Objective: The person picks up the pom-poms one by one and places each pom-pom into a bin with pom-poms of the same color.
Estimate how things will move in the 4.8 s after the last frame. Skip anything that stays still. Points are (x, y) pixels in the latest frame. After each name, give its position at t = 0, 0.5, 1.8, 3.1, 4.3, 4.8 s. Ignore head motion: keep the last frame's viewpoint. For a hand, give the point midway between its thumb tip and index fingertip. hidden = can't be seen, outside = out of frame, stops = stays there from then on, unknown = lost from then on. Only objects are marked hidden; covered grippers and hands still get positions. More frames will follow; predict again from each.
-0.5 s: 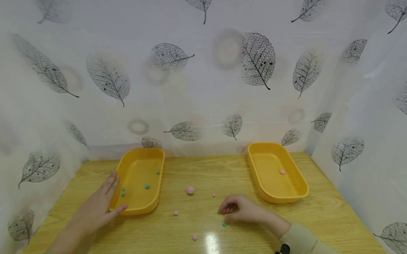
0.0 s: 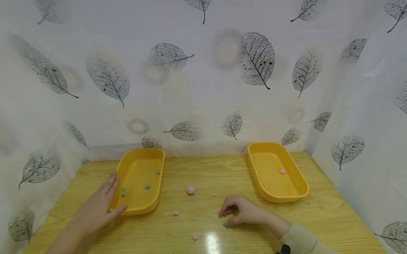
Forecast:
small teal pom-pom: (225, 224) (224, 223) (223, 223) (221, 217) (207, 202) (197, 195)
right hand: (221, 222) (222, 224) (221, 225) (220, 220) (206, 204) (196, 197)

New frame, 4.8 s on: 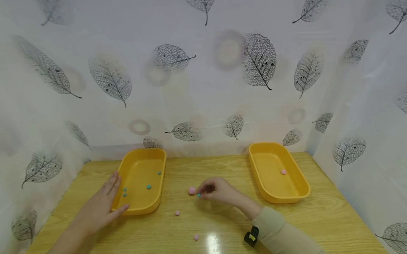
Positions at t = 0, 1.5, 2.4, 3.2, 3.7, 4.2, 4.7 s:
small teal pom-pom: (198, 195) (167, 181) (154, 174) (149, 175) (149, 172) (149, 170) (128, 197)
right hand: (198, 197) (165, 183) (152, 176) (147, 177) (148, 173) stops

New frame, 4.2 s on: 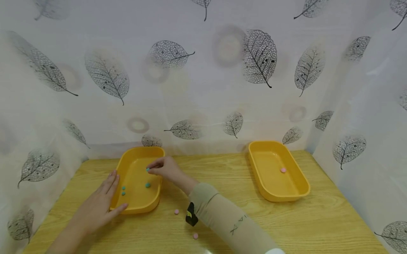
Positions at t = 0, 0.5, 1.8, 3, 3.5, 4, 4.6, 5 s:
small teal pom-pom: (148, 169) (125, 197) stops
right hand: (147, 171) (147, 170) (165, 166) (199, 158) (218, 155) (237, 155) (259, 156) (278, 160)

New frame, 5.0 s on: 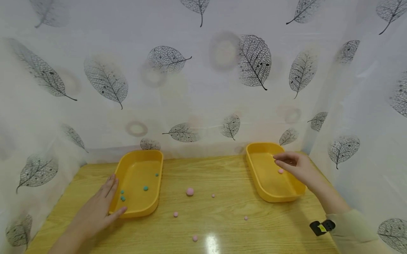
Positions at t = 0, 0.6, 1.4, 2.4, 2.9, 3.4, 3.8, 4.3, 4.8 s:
left hand: (122, 193) (122, 193) (121, 193) (130, 190) (140, 190) (151, 194) (158, 198) (169, 209) (175, 213)
right hand: (274, 160) (290, 168) (288, 173) stops

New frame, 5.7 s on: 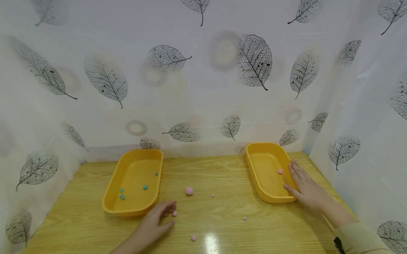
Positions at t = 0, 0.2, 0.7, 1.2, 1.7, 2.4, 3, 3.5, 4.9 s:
small pink pom-pom: (175, 213) (175, 213) (175, 215) (176, 213) (180, 214) (193, 210) (210, 205) (217, 199) (247, 173)
left hand: (175, 212) (176, 213) (177, 215) (177, 215) (181, 216) (195, 211) (212, 204) (218, 199) (249, 174)

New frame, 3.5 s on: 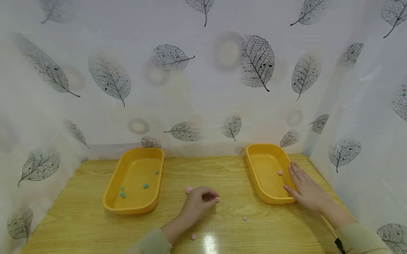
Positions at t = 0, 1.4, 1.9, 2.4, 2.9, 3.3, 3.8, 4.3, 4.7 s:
small pink pom-pom: (218, 199) (248, 174) (259, 165) (262, 164) (263, 164) (264, 165) hidden hidden hidden
left hand: (219, 199) (250, 174) (261, 165) (264, 163) (265, 164) (265, 164) (264, 164) (257, 163) (241, 162)

